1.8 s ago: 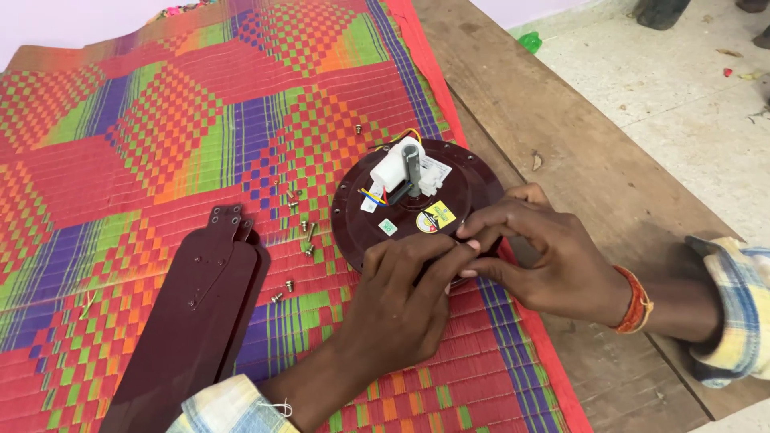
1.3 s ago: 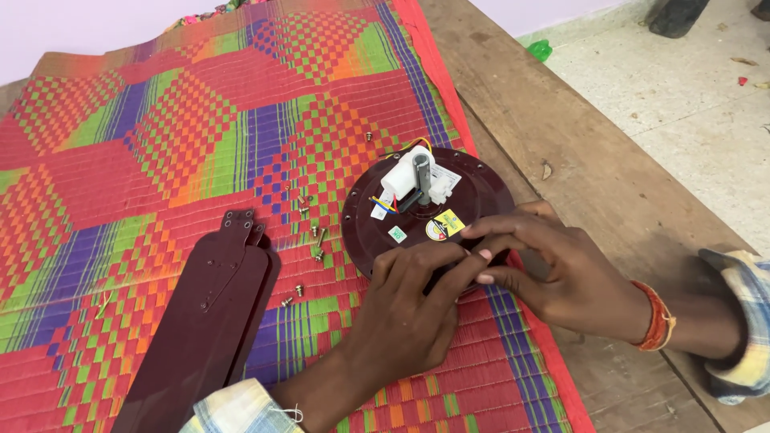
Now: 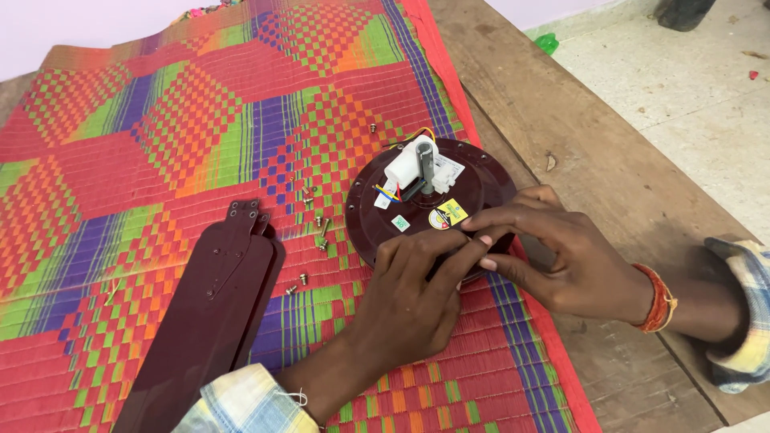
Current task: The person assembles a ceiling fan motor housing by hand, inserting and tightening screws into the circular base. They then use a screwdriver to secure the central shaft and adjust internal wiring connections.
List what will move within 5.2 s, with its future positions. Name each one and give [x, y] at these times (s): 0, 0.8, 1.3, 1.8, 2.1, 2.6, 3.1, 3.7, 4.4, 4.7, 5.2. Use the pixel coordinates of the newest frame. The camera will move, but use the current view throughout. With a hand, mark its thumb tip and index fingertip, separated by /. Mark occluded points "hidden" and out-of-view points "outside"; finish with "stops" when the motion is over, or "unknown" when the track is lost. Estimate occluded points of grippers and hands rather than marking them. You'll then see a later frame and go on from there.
left hand: [452, 285]/[481, 237] [447, 284]/[478, 236] [453, 282]/[484, 236] [452, 283]/[481, 236] [450, 278]/[481, 234] [454, 281]/[483, 237] [452, 285]/[483, 238] [449, 290]/[477, 240] [451, 305]/[477, 252] stops
right hand: [488, 268]/[470, 226] [481, 268]/[487, 237] [485, 270]/[488, 244] [484, 271]/[489, 243] [482, 270]/[489, 245] [483, 274]/[490, 246] [482, 273]/[487, 248] [476, 276]/[479, 249] [475, 281]/[476, 258] [475, 279]/[476, 256] [477, 275]/[482, 254]

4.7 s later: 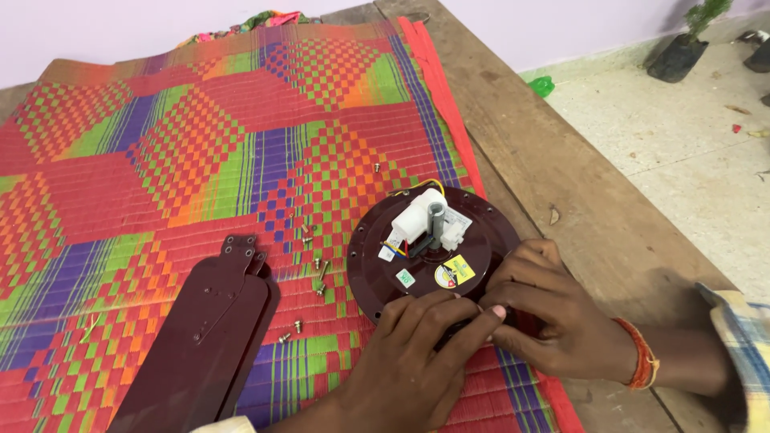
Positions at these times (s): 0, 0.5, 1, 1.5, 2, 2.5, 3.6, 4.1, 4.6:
right hand: [484, 334]/[487, 310] [486, 330]/[493, 309] [492, 326]/[495, 316] [499, 311]/[487, 312] [488, 326]/[501, 311] [492, 329]/[499, 316] stops

